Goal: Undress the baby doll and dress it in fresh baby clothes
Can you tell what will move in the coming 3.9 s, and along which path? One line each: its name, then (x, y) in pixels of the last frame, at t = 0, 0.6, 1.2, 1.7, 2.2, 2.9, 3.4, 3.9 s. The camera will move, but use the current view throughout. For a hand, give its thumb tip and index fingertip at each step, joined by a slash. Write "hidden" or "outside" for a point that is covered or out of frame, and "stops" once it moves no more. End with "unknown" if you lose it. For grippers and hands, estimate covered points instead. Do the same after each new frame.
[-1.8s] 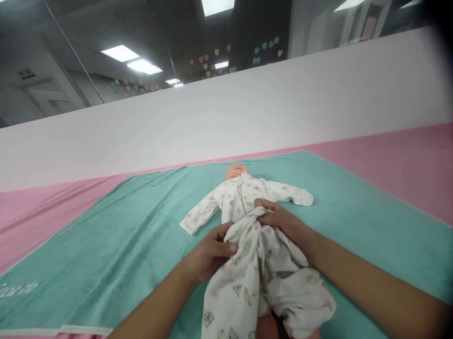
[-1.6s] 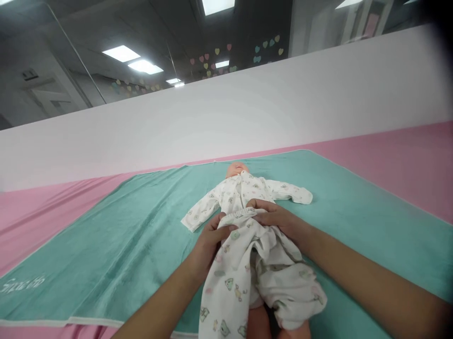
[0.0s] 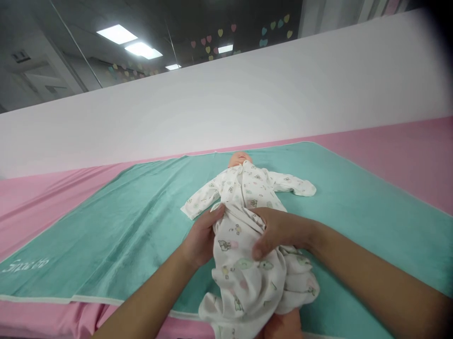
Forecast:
white patterned baby pants: (255, 271) (258, 264) (263, 264) (259, 267) (256, 266) (255, 259) (253, 260) (255, 255)
left hand: (226, 206)/(243, 211) (240, 225)/(248, 217) (237, 221)/(250, 223) (227, 216)/(244, 213) (235, 222)/(248, 228) (239, 223)/(250, 215) (234, 215)/(247, 213) (238, 219)/(251, 211)
right hand: (253, 253)/(229, 226) (246, 216)/(231, 209) (248, 224)/(235, 212) (256, 250)/(231, 233) (255, 246)/(236, 238) (255, 247)/(232, 221) (250, 243)/(233, 234) (256, 237)/(236, 219)

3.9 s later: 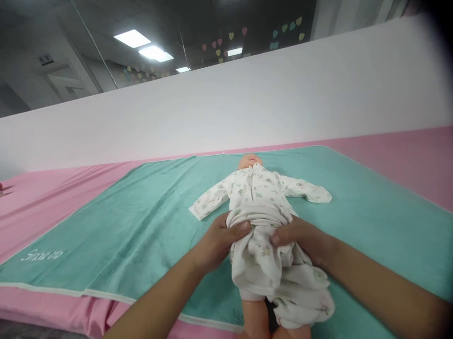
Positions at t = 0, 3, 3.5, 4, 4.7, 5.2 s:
white patterned baby pants: (273, 264) (263, 319) (270, 304) (271, 293) (268, 284) (268, 284)
left hand: (253, 224)/(266, 216) outside/(239, 319) outside/(239, 300) (224, 256)/(231, 256) (225, 194)/(226, 198) (222, 202)/(229, 190)
right hand: (273, 244)/(250, 224) (268, 326)/(256, 282) (297, 333)/(261, 285) (287, 284)/(259, 258) (254, 231)/(247, 234) (274, 192)/(273, 180)

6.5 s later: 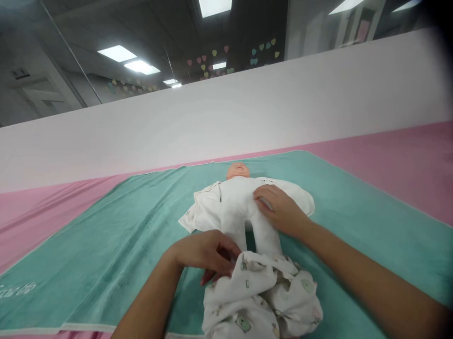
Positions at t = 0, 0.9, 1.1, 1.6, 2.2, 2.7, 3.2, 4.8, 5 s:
white patterned baby pants: (258, 294) (263, 284) (262, 284) (263, 284) (264, 284) (261, 280) (257, 272) (255, 252) (260, 247)
left hand: (236, 276)/(244, 274) (234, 236)/(229, 235) (233, 230)/(230, 230) (240, 233)/(240, 230) (241, 243)/(237, 240) (241, 247)/(230, 243) (228, 213)/(224, 206) (231, 211)/(233, 208) (235, 208)/(233, 210)
right hand: (262, 201)/(257, 201) (250, 238)/(241, 241) (257, 241)/(248, 248) (251, 249)/(265, 250) (256, 238)/(260, 233) (256, 220)/(250, 191) (258, 212)/(253, 189) (268, 197)/(263, 195) (267, 188)/(266, 195)

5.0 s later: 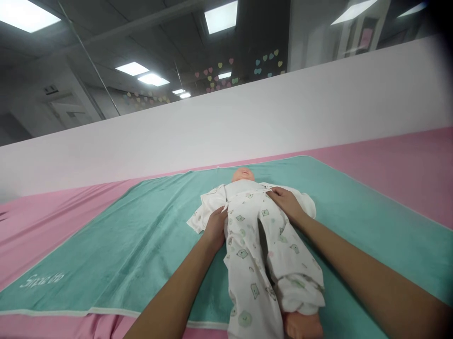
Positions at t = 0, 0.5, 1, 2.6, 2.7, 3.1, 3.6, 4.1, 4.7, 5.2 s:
white patterned baby pants: (262, 247) (264, 248) (267, 248) (269, 246) (269, 246) (271, 247) (272, 247) (273, 252) (269, 253) (266, 248)
left hand: (238, 209)/(236, 211) (225, 212)/(234, 212) (235, 229)/(236, 213) (235, 220)/(235, 218) (235, 220)/(234, 218) (235, 220)/(236, 214) (233, 220)/(232, 218) (231, 221)/(225, 218) (229, 209)/(231, 207) (238, 199)/(232, 206)
right hand: (268, 192)/(268, 198) (273, 200)/(274, 208) (278, 212)/(270, 205) unknown

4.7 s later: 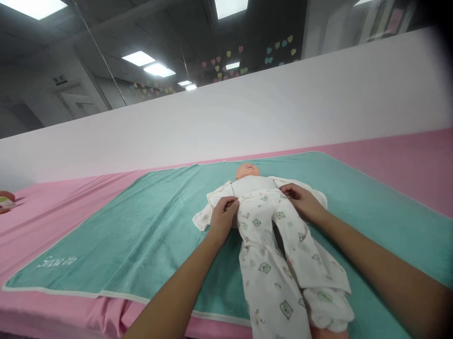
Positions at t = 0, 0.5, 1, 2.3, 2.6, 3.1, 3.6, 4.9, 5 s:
white patterned baby pants: (277, 250) (275, 244) (270, 238) (269, 232) (269, 233) (267, 232) (268, 231) (293, 237) (299, 239)
left hand: (237, 203)/(238, 201) (246, 192)/(240, 200) (240, 186)/(238, 191) (235, 193)/(241, 184) (236, 193)/(241, 182) (238, 193)/(242, 182) (235, 192)/(241, 183) (342, 320)/(346, 321) outside
right hand: (282, 197)/(281, 194) (278, 188)/(278, 195) (278, 188)/(277, 194) (273, 191)/(270, 187) (278, 192)/(275, 189) (278, 189)/(273, 188) (276, 183)/(275, 185) (283, 186)/(272, 183) (283, 186)/(272, 183)

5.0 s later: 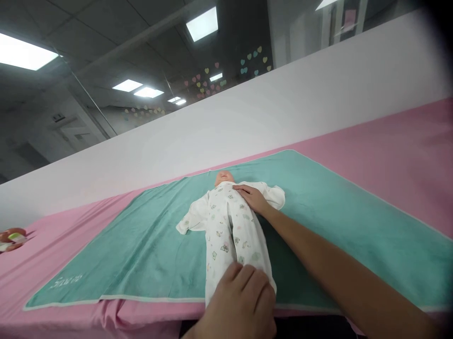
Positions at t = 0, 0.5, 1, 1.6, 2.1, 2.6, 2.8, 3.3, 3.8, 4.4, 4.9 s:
left hand: (265, 295)/(268, 297) (233, 290)/(235, 300) (261, 288)/(261, 278) (241, 292)/(246, 284) (243, 280)/(249, 280) (247, 270)/(246, 277) (253, 268)/(245, 275) (256, 273)/(252, 274) (266, 286)/(274, 282) (271, 289)/(270, 283) unknown

